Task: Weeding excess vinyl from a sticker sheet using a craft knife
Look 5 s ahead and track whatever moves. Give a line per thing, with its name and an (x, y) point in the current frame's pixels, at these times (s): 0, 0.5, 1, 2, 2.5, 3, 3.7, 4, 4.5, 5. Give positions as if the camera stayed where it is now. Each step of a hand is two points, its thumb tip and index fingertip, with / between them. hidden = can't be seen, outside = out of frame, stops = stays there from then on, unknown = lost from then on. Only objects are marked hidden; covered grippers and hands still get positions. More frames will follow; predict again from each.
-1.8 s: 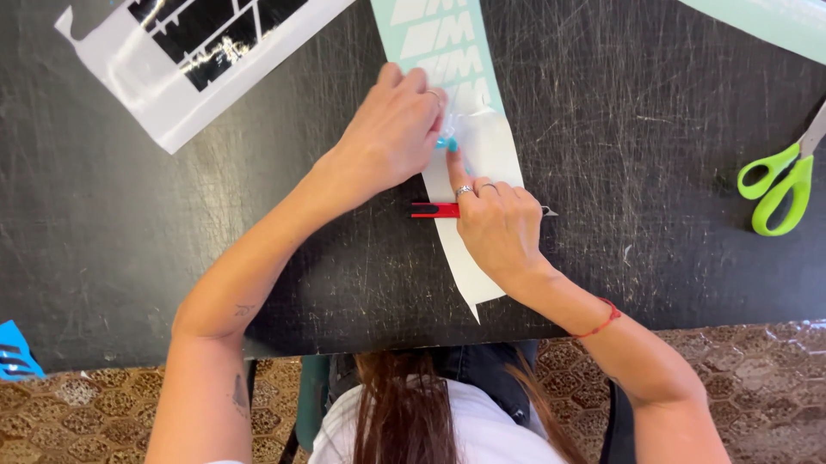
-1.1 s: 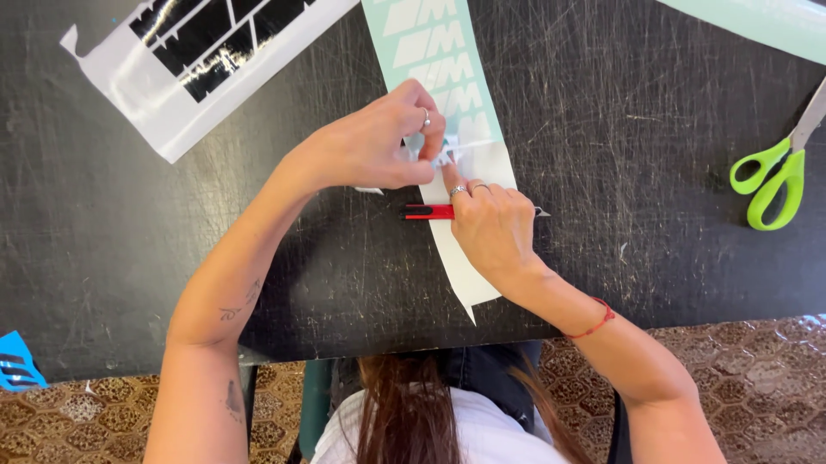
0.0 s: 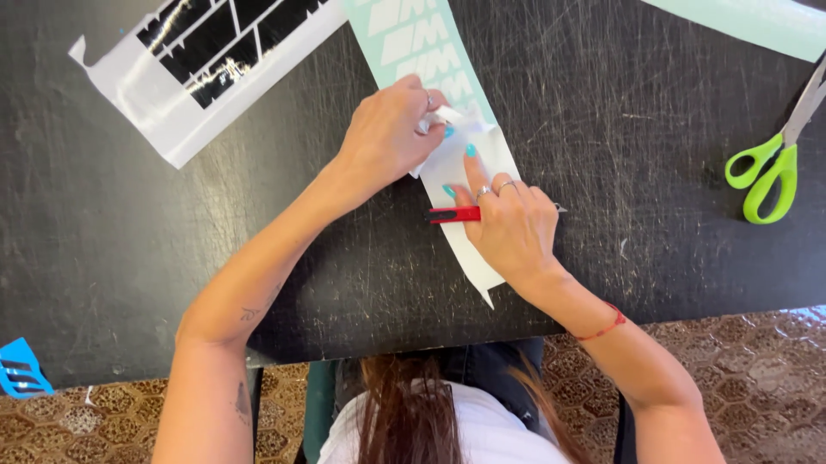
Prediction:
red craft knife: (488, 213) (493, 206) (492, 208) (490, 209) (494, 205) (501, 151) (498, 163) (503, 165) (505, 169) (513, 195)
mint sticker sheet with white M logos: (452, 126) (451, 125) (453, 116) (453, 122) (455, 119) (446, 122) (454, 130) (458, 129) (463, 127) (469, 124)
crumpled white excess vinyl: (444, 128) (451, 120) (454, 105) (447, 98) (446, 127) (440, 109) (453, 108) (459, 103) (477, 103) (475, 92)
left hand: (436, 123)/(444, 113) (452, 120)/(432, 128) (445, 112)/(430, 114) (450, 98)/(421, 105) (466, 135)/(462, 134) (452, 122)/(436, 112) (466, 110)/(454, 105) (465, 105)/(454, 104) (457, 135)/(463, 108) (464, 108)/(459, 102)
right hand: (453, 185)/(468, 152) (464, 180)/(474, 144) (462, 181)/(472, 139) (463, 181)/(465, 147) (461, 182)/(468, 138) (496, 130)/(488, 125) (510, 147)/(501, 130) (510, 140)/(506, 128) (509, 141)/(508, 132) (510, 155)/(512, 132)

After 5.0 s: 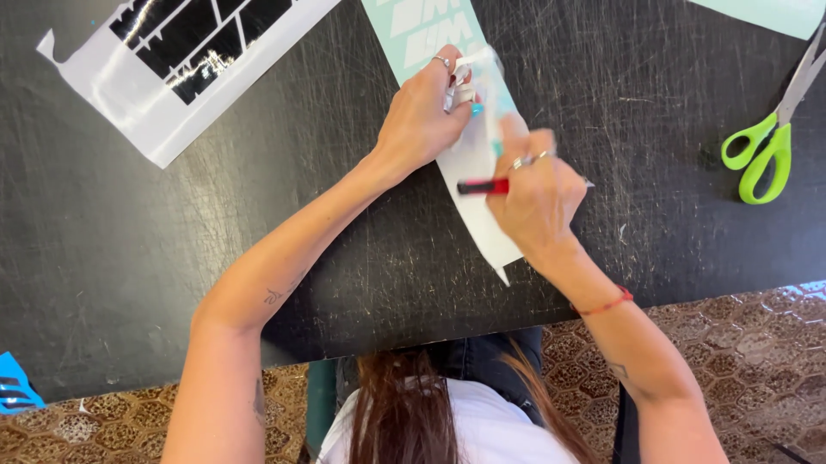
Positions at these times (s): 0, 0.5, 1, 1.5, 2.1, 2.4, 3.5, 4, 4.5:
red craft knife: (512, 186) (507, 201) (508, 191) (512, 186) (520, 188) (521, 188) (560, 92) (538, 105) (522, 110)
mint sticker sheet with white M logos: (465, 113) (470, 115) (475, 108) (473, 101) (478, 94) (485, 99) (475, 117) (471, 119) (467, 117)
crumpled white excess vinyl: (470, 80) (475, 78) (482, 87) (483, 96) (494, 78) (504, 81) (469, 139) (477, 180) (487, 186)
left hand: (459, 98)/(454, 91) (464, 96)/(457, 83) (474, 100)/(474, 83) (480, 106)/(479, 93) (497, 100)/(491, 66) (510, 94)/(505, 71) (477, 150)/(479, 132) (477, 198)/(489, 202) (485, 207)/(495, 207)
right hand: (507, 145)/(509, 121) (501, 175)/(487, 129) (499, 188)/(480, 136) (497, 168)/(501, 121) (497, 174)/(507, 119) (500, 174)/(515, 123) (503, 102)/(544, 99) (517, 104)/(533, 108) (495, 111)/(520, 118)

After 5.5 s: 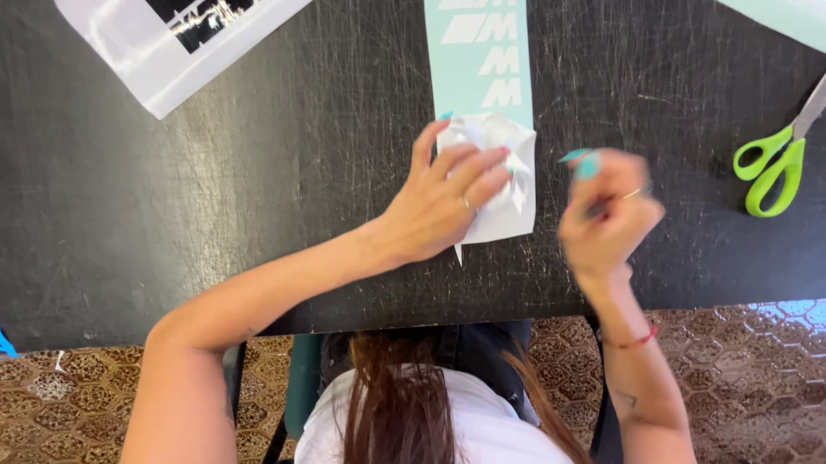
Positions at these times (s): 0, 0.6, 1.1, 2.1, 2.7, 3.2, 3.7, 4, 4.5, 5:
red craft knife: (596, 210) (530, 201) (526, 211) (554, 109) (534, 113) (529, 108) (528, 112) (518, 108) (517, 112) (564, 239)
mint sticker sheet with white M logos: (481, 97) (483, 105) (484, 100) (463, 104) (460, 111) (462, 113) (460, 111) (459, 112) (457, 109) (451, 108)
crumpled white excess vinyl: (490, 157) (517, 111) (530, 103) (472, 198) (470, 204) (449, 230) (445, 227) (451, 224) (459, 277) (474, 174)
left hand: (483, 174)/(504, 172) (497, 135)/(519, 99) (506, 120)/(528, 95) (447, 225)/(479, 227) (455, 227)/(476, 229) (437, 237)/(455, 246) (422, 229)/(451, 244) (438, 247)/(456, 236) (460, 297)/(466, 303) (441, 204)/(483, 164)
right hand: (589, 164)/(575, 167) (528, 204)/(501, 148) (520, 186)/(514, 166) (523, 103)/(537, 99) (489, 120)/(510, 109) (493, 120)/(510, 108) (497, 154)/(505, 122) (496, 156)/(507, 115) (499, 160)/(512, 122) (556, 218)/(545, 240)

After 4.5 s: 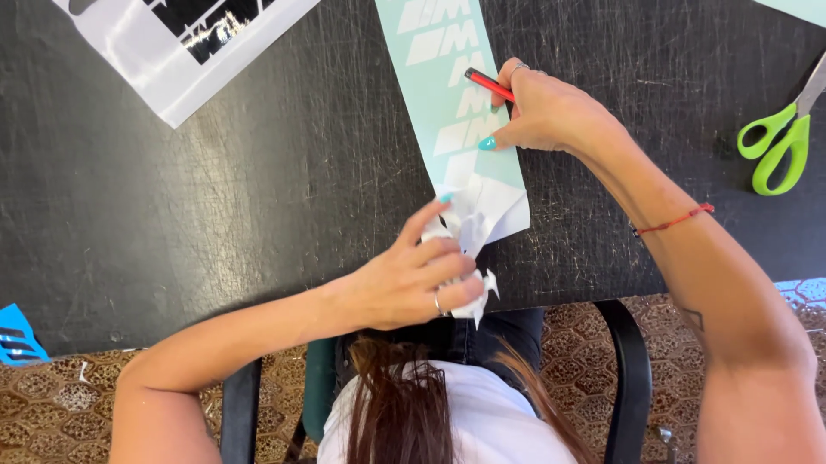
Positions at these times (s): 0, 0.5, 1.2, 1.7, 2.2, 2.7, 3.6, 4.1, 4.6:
red craft knife: (515, 98) (565, 219) (503, 194) (499, 201) (499, 195) (501, 198) (493, 82) (491, 85) (515, 255)
mint sticker sheet with white M logos: (456, 98) (448, 97) (443, 74) (441, 71) (440, 70) (443, 78) (427, 95) (426, 99) (419, 110)
crumpled white excess vinyl: (463, 260) (473, 157) (484, 118) (494, 114) (496, 109) (499, 155) (420, 257) (428, 279) (439, 224)
left hand: (465, 279)/(470, 285) (443, 188)/(482, 146) (452, 157)/(486, 110) (454, 160)/(497, 109) (465, 152)/(495, 107) (445, 189)/(499, 147) (406, 278)/(428, 276) (436, 301)/(441, 297) (430, 234)/(449, 219)
right hand: (499, 147)/(511, 109) (557, 199)/(547, 221) (498, 192)/(500, 203) (491, 192)/(493, 203) (491, 193)/(498, 203) (490, 196)/(497, 207) (455, 121)/(491, 106) (451, 121)/(491, 107) (489, 223)/(477, 199)

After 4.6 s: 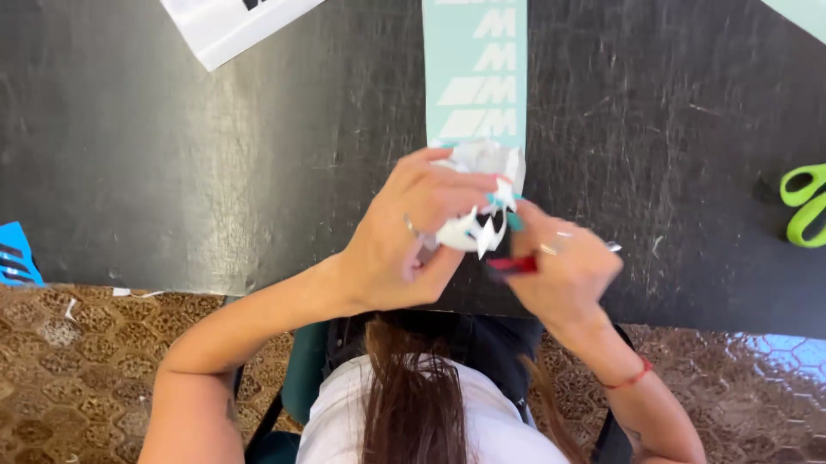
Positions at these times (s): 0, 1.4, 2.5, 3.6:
red craft knife: (537, 262) (525, 226) (554, 89) (552, 231)
mint sticker sheet with white M logos: (476, 88) (479, 58) (484, 89) (502, 87)
crumpled white excess vinyl: (474, 213) (568, 112) (411, 270) (514, 195)
left hand: (461, 222)/(487, 208) (534, 131)/(574, 92) (410, 276)/(419, 274) (503, 192)/(542, 175)
right hand: (515, 224)/(508, 198) (520, 225)/(523, 232) (504, 114)/(550, 107) (519, 209)/(528, 230)

